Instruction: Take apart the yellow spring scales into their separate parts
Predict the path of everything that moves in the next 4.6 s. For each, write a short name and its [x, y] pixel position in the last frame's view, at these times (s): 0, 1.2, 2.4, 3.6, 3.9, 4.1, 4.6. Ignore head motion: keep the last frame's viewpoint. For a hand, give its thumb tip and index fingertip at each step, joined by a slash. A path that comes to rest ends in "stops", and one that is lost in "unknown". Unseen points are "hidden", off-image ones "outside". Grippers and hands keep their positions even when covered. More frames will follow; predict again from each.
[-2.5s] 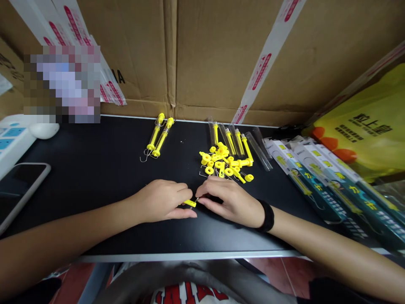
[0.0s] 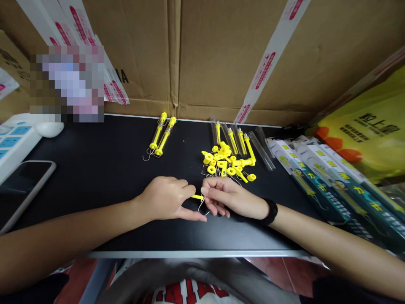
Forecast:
left hand: [206, 221]/[184, 198] [202, 208]/[193, 192] [204, 210]/[186, 194] [213, 210]/[190, 193] [212, 214]/[192, 196] stops
right hand: [200, 190]/[208, 201] [203, 184]/[207, 197] [201, 186]/[206, 199] [204, 183]/[213, 193] [203, 190]/[219, 205] [205, 187]/[220, 203] [205, 185]/[220, 202]

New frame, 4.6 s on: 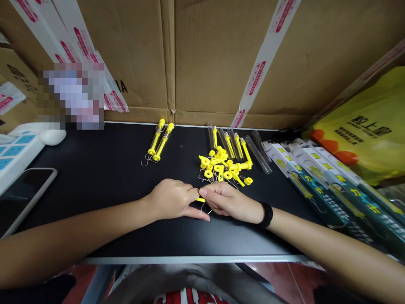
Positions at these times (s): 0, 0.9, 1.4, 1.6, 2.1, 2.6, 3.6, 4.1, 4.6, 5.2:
yellow plunger rod with spring: [199, 199] [200, 198] [199, 197] [200, 198] [201, 197] [199, 200] [205, 190] [207, 191] [201, 191] [202, 192]
metal wire hook: [204, 209] [207, 208] [206, 206] [207, 206] [209, 206] [207, 210] [208, 199] stops
left hand: [210, 221]/[191, 199] [211, 219]/[189, 201] [212, 216]/[188, 202] [211, 216]/[190, 202] [212, 215]/[191, 201] [212, 224]/[188, 202] [201, 192]/[196, 192] [198, 193]/[195, 194] [212, 215]/[192, 195] [211, 211]/[193, 196]
right hand: [201, 189]/[216, 206] [201, 188]/[216, 204] [200, 188]/[213, 204] [200, 188]/[213, 204] [201, 186]/[213, 203] [200, 187]/[214, 207] [205, 181]/[214, 197] [204, 183]/[217, 194] [202, 183]/[212, 197] [202, 183]/[217, 201]

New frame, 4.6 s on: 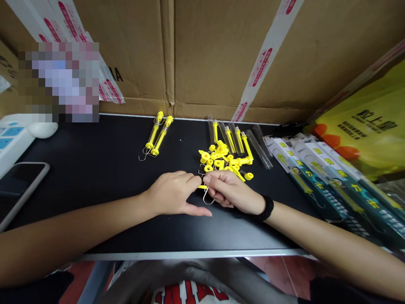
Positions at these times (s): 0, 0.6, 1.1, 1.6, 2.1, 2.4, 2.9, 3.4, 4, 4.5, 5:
yellow plunger rod with spring: [201, 187] [201, 188] [202, 192] [201, 192] [200, 182] [200, 183] [199, 183] [197, 183] [200, 187] [200, 197] [198, 187]
metal wire hook: [206, 197] [206, 196] [209, 200] [206, 199] [203, 176] [203, 177] [203, 187] [203, 188] [203, 196] [202, 206] [203, 194]
left hand: [212, 211]/[191, 191] [211, 206]/[192, 192] [211, 207]/[193, 195] [211, 210]/[191, 191] [199, 184]/[192, 188] [203, 195]/[193, 187] [200, 178]/[192, 188] [207, 198]/[191, 188] [202, 201]/[192, 190] [202, 204]/[192, 198] [198, 191]/[189, 190]
right hand: [202, 178]/[212, 192] [202, 178]/[217, 197] [201, 181]/[215, 195] [200, 182]/[215, 194] [203, 183]/[217, 194] [202, 182]/[212, 195] [200, 196]/[210, 196] [197, 199]/[205, 200] [207, 195]/[209, 203] [201, 192]/[206, 196] [199, 206]/[210, 210]

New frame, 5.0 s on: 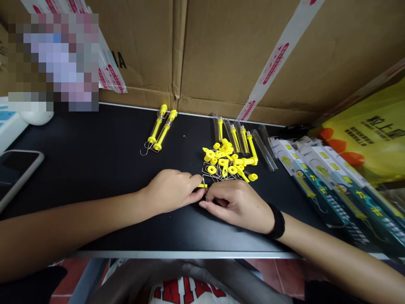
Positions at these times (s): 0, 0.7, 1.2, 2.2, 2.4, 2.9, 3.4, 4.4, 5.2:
yellow plunger rod with spring: [201, 186] [207, 189] [204, 194] [206, 194] [206, 194] [205, 190] [208, 205] [203, 181] [206, 178]
metal wire hook: [207, 193] [207, 197] [205, 203] [209, 199] [212, 202] [209, 195] [210, 191] [218, 173] hidden
left hand: [201, 190]/[191, 188] [206, 206]/[196, 189] [202, 196]/[193, 190] [206, 203]/[193, 192] [206, 202]/[194, 194] [212, 205]/[195, 191] [211, 209]/[194, 202] [193, 182]/[194, 182] [201, 182]/[210, 171]
right hand: [202, 206]/[213, 210] [201, 210]/[212, 215] [206, 187]/[215, 200] [207, 187]/[215, 196] [209, 187]/[216, 195] [209, 184]/[218, 194] [208, 178]/[219, 189] [219, 168]/[224, 173] [214, 179]/[218, 188]

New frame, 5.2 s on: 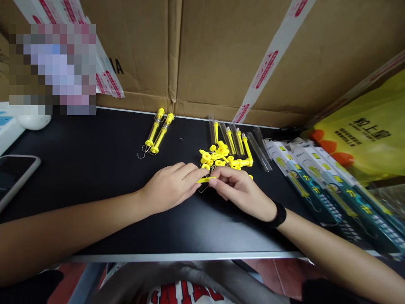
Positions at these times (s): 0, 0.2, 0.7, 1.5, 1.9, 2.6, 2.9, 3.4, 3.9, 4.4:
yellow plunger rod with spring: [202, 180] [202, 174] [202, 171] [204, 181] [200, 168] [205, 162] [198, 168] [205, 179] [263, 133] [250, 143]
yellow ring end cap: hidden [189, 178] [198, 172] [209, 180] [228, 160] [222, 158] [224, 158] hidden hidden hidden
left hand: [198, 184]/[206, 173] [196, 184]/[204, 162] [191, 176]/[192, 172] [197, 183]/[198, 181] [194, 172]/[193, 170] [193, 171]/[198, 164] [193, 173]/[202, 161] [197, 183]/[201, 178] [193, 178]/[203, 150] [193, 179]/[206, 162]
right hand: [210, 181]/[214, 189] [221, 168]/[224, 177] [222, 166]/[227, 175] [209, 187]/[210, 178] [223, 167]/[232, 157] [224, 162]/[222, 156] [224, 160]/[222, 154] [212, 184]/[215, 182] [265, 139]/[269, 144] [253, 150]/[257, 153]

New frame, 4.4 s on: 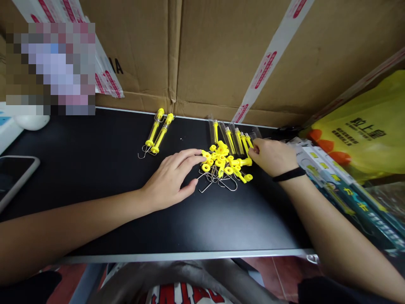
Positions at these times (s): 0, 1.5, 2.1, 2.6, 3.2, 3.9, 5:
assembled yellow spring scale: [163, 133] [200, 132] [207, 171] [197, 187] [188, 180] stops
left hand: [194, 179]/[207, 161] [174, 151]/[182, 140] [182, 180]/[202, 173] [200, 194]/[216, 174] [190, 185]/[197, 172] [187, 186]/[190, 178] [189, 185]/[193, 174]
right hand: [253, 150]/[257, 153] [248, 147]/[242, 145] [243, 159]/[240, 177] [221, 189]/[223, 193] [215, 178]/[222, 192] [212, 180]/[219, 190] [214, 182]/[215, 186]

